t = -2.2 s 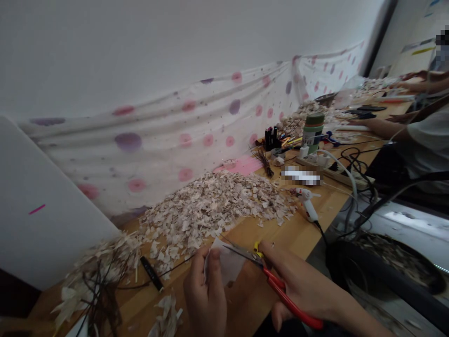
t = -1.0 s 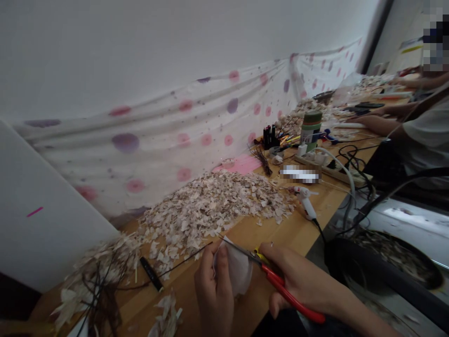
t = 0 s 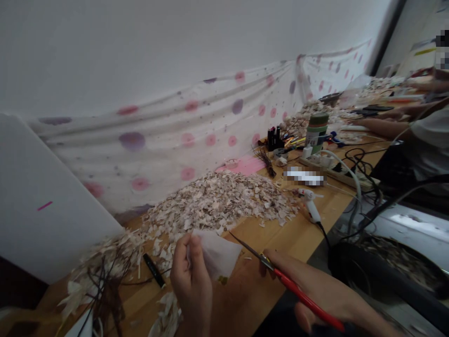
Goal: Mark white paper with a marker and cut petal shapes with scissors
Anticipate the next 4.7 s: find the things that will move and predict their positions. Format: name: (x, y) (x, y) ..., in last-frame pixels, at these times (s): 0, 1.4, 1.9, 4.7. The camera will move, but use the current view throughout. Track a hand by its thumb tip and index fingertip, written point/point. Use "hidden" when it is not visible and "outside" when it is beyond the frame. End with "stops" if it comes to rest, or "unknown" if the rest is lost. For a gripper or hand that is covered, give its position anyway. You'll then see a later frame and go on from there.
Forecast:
red and yellow handled scissors: (271, 268) (278, 243) (261, 240) (289, 243)
small white paper piece: (219, 255) (197, 304) (219, 313) (220, 312)
left hand: (194, 236)/(197, 237) (182, 284)/(185, 288) (202, 293)/(206, 295) (202, 292)/(211, 297)
right hand: (289, 332)/(263, 276) (281, 248)/(281, 246) (264, 243)/(263, 246) (219, 262)/(217, 258)

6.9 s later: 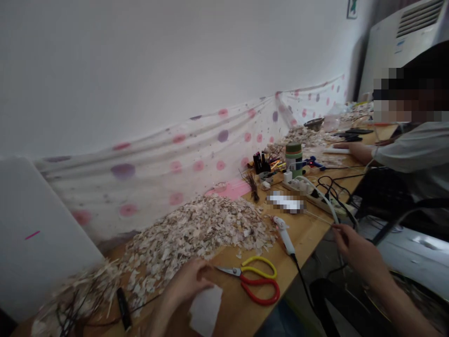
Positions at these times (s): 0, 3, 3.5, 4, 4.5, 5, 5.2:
small white paper piece: (206, 309) (192, 303) (192, 303) (192, 303) (192, 303) (192, 303) (192, 297)
black marker: (124, 309) (180, 316) (216, 287) (218, 305) (234, 285) (236, 273) (233, 278)
black marker cap: hidden hidden hidden outside outside (167, 316) (161, 308)
right hand: (334, 232)/(331, 229) (170, 328)/(157, 319) (208, 289)/(192, 295) (218, 285)/(205, 284) (218, 272)/(213, 296) (203, 279)/(213, 283) (203, 277)/(206, 282)

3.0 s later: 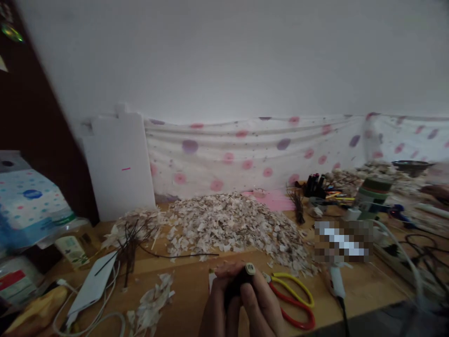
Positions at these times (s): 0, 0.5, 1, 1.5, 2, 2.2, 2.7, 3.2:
small white paper piece: (213, 280) (213, 280) (213, 280) (213, 280) (213, 280) (221, 274) (227, 274) (223, 272)
black marker: (240, 281) (271, 278) (274, 293) (286, 287) (270, 277) (267, 281) (279, 291) (261, 308)
black marker cap: hidden hidden (250, 325) (229, 311) (200, 276) (193, 267) stops
right hand: (245, 284)/(227, 271) (285, 273)/(267, 270) (297, 276)/(282, 268) (278, 266)/(266, 283) (240, 265)/(247, 274) (240, 264)/(240, 270) (236, 280)/(237, 283) (229, 279)/(227, 284)

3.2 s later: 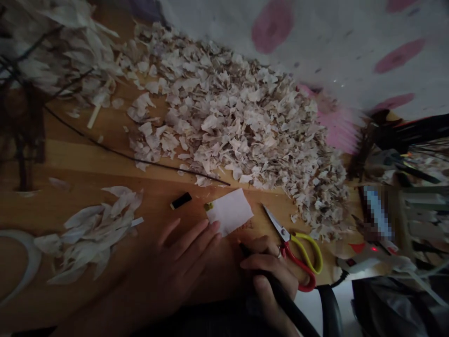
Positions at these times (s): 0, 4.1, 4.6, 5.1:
small white paper piece: (230, 212) (234, 215) (223, 224) (228, 252)
black marker: (282, 298) hidden (291, 293) (302, 289)
left hand: (211, 264)/(219, 236) (208, 259)/(218, 231) (208, 271)/(222, 248) (221, 260)/(233, 232)

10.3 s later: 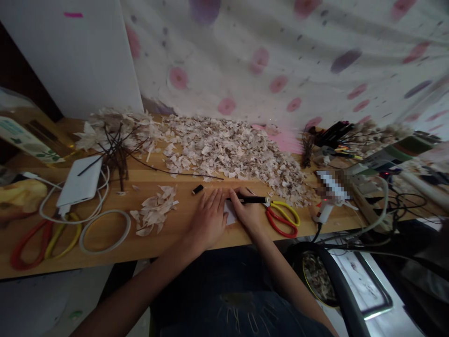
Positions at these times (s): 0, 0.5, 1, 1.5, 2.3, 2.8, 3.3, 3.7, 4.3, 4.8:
black marker: (250, 199) (250, 200) (252, 200) (254, 199) (258, 196) (248, 190) (253, 190) (253, 190) (254, 189) (247, 190)
right hand: (231, 189)/(231, 199) (233, 190)/(232, 199) (234, 191)/(233, 200) (236, 191)/(235, 201) (236, 191)/(240, 194) (234, 191)/(236, 199) stops

